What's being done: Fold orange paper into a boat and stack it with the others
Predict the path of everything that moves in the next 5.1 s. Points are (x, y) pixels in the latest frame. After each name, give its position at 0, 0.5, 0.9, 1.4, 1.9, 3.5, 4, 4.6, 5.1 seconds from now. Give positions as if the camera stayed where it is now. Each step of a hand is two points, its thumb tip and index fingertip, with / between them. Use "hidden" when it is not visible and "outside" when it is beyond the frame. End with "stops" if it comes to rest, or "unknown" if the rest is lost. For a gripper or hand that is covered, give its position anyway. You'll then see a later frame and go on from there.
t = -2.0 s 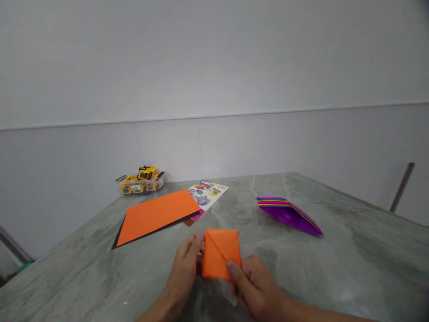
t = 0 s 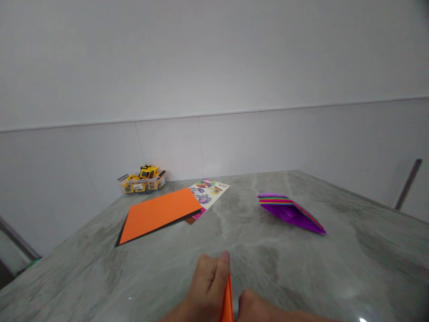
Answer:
orange folded paper boat: (228, 302) (225, 251) (228, 261) (224, 277) (224, 254) (219, 294) (225, 302) (216, 247) (220, 269)
left hand: (225, 250)/(218, 288) (213, 238)/(210, 259) (216, 241)/(215, 264) (217, 247)/(212, 268) (220, 256)/(219, 257) (216, 232)/(211, 263) (224, 242)/(220, 275) (213, 243)/(216, 244) (226, 272)/(230, 254)
right hand: outside (230, 253)/(240, 282) (220, 265)/(218, 278) (222, 288)/(228, 292) (230, 268)/(227, 276) outside outside (228, 255)/(225, 238) (232, 262)/(229, 255)

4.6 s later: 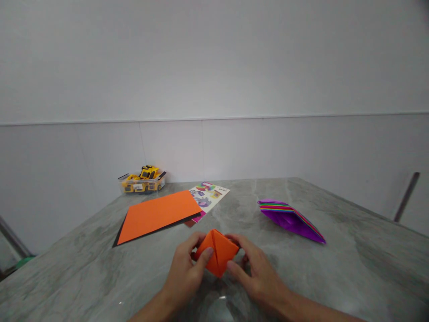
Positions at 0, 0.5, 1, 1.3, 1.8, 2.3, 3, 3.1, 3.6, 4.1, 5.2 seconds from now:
orange folded paper boat: (217, 251) (221, 273) (223, 277) (223, 278) (225, 286) (223, 284) (215, 277) (216, 276) (213, 258) (218, 253) (216, 250)
left hand: (214, 247)/(217, 248) (227, 277)/(231, 258) (233, 270)/(230, 269) (233, 268)/(232, 267) (230, 260)/(225, 272) (224, 253)/(221, 263) (215, 248)/(212, 254) (214, 248)/(214, 254) (197, 227)/(198, 233) (196, 225)/(199, 227) (217, 256)/(199, 230)
right hand: (228, 260)/(225, 243) (232, 267)/(230, 260) (233, 267)/(230, 268) (233, 263)/(230, 264) (232, 257)/(230, 260) (233, 253)/(232, 258) (234, 271)/(231, 270) (228, 279)/(226, 271) (233, 261)/(233, 267) (241, 254)/(247, 266) (243, 257)/(253, 268)

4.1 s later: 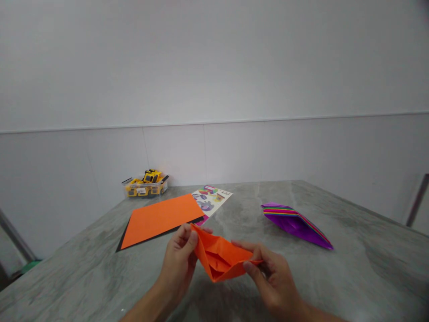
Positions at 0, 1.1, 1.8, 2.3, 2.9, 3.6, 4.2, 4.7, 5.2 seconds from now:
orange folded paper boat: (221, 259) (220, 255) (222, 250) (224, 253) (230, 281) (235, 275) (225, 275) (224, 274) (230, 276)
left hand: (199, 229)/(202, 232) (220, 261)/(202, 235) (219, 245)/(217, 238) (220, 247)/(221, 246) (236, 262)/(243, 299) (229, 259)/(233, 287) (223, 248)/(216, 283) (223, 247)/(222, 279) (227, 253)/(237, 301)
right hand: (244, 260)/(251, 272) (247, 263)/(257, 275) (226, 259)/(223, 256) (235, 251)/(235, 259) (227, 264)/(235, 287) (230, 279)/outside (218, 319)/outside outside (238, 260)/(247, 294)

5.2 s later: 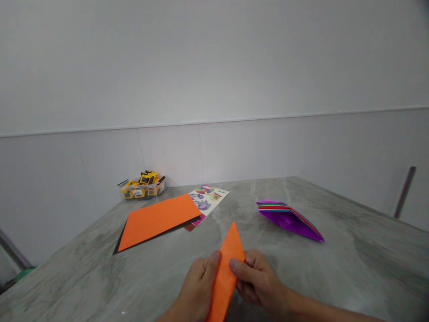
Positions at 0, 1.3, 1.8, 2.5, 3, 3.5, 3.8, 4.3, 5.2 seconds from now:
orange folded paper boat: (225, 273) (224, 298) (229, 253) (236, 245) (240, 252) (238, 251) (226, 274) (226, 278) (225, 292)
left hand: (221, 250)/(232, 297) (224, 264)/(214, 300) (216, 248)/(210, 270) (225, 261)/(225, 289) (225, 273)/(225, 307) (218, 274)/(219, 320) (224, 256)/(225, 279) (222, 253)/(236, 306) (221, 255)/(211, 293)
right hand: (231, 257)/(242, 289) (226, 284)/outside (235, 236)/(239, 261) (223, 255)/(231, 279) (237, 263)/(247, 300) (234, 264)/(247, 298) (214, 306)/(228, 317) (225, 283)/(234, 318) (234, 304)/outside

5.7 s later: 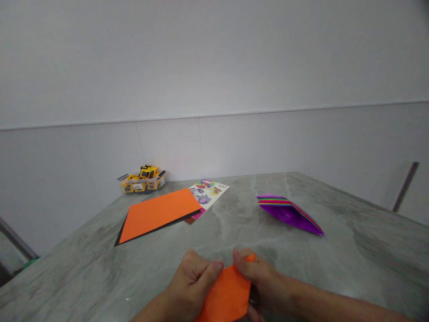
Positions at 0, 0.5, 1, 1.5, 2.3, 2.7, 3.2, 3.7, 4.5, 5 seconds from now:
orange folded paper boat: (227, 294) (222, 276) (218, 282) (244, 302) (217, 267) (217, 269) (220, 272) (213, 264) (211, 246) (212, 249)
stack of multicolored paper boats: (289, 213) (289, 213) (289, 213) (289, 213) (289, 213) (289, 213) (289, 213) (289, 213) (258, 224) (254, 232)
left hand: (221, 259)/(198, 288) (216, 249)/(198, 273) (218, 264)/(222, 263) (224, 267)/(222, 275) (223, 262)/(229, 248) (215, 243)/(218, 242) (229, 265)/(235, 249) (223, 258)/(222, 254) (208, 237)/(213, 230) (212, 237)/(206, 214)
right hand: (234, 248)/(243, 302) (236, 232)/(249, 275) (233, 231)/(234, 223) (230, 310)/(225, 303) (235, 265)/(223, 274) (236, 266)/(226, 272) (240, 274)/(227, 275) (245, 246)/(233, 237) (262, 210)/(259, 202) unknown

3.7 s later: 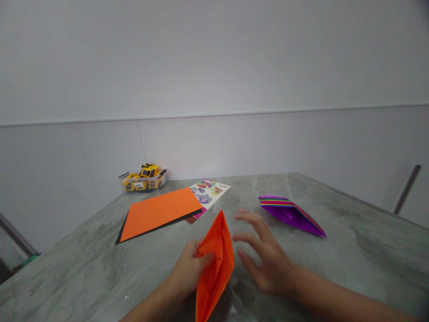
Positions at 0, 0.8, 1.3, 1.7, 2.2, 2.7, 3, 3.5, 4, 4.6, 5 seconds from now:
orange folded paper boat: (215, 264) (213, 245) (214, 249) (212, 246) (210, 249) (211, 249) (213, 251) (208, 259) (210, 261) (210, 260) (210, 263)
stack of multicolored paper boats: (291, 214) (260, 224) (257, 232) (253, 241) (247, 254) (248, 255) (249, 257) (246, 263) (245, 264) stops
left hand: (225, 258)/(224, 254) (210, 236)/(215, 230) (214, 237)/(208, 214) (216, 238)/(203, 212) (215, 240)/(200, 217) (218, 244)/(202, 217) (219, 246)/(206, 219) (219, 261)/(205, 221) (221, 250)/(206, 218) (217, 242)/(203, 218) (199, 238)/(199, 220)
right hand: (247, 247)/(236, 238) (264, 210)/(261, 203) unknown

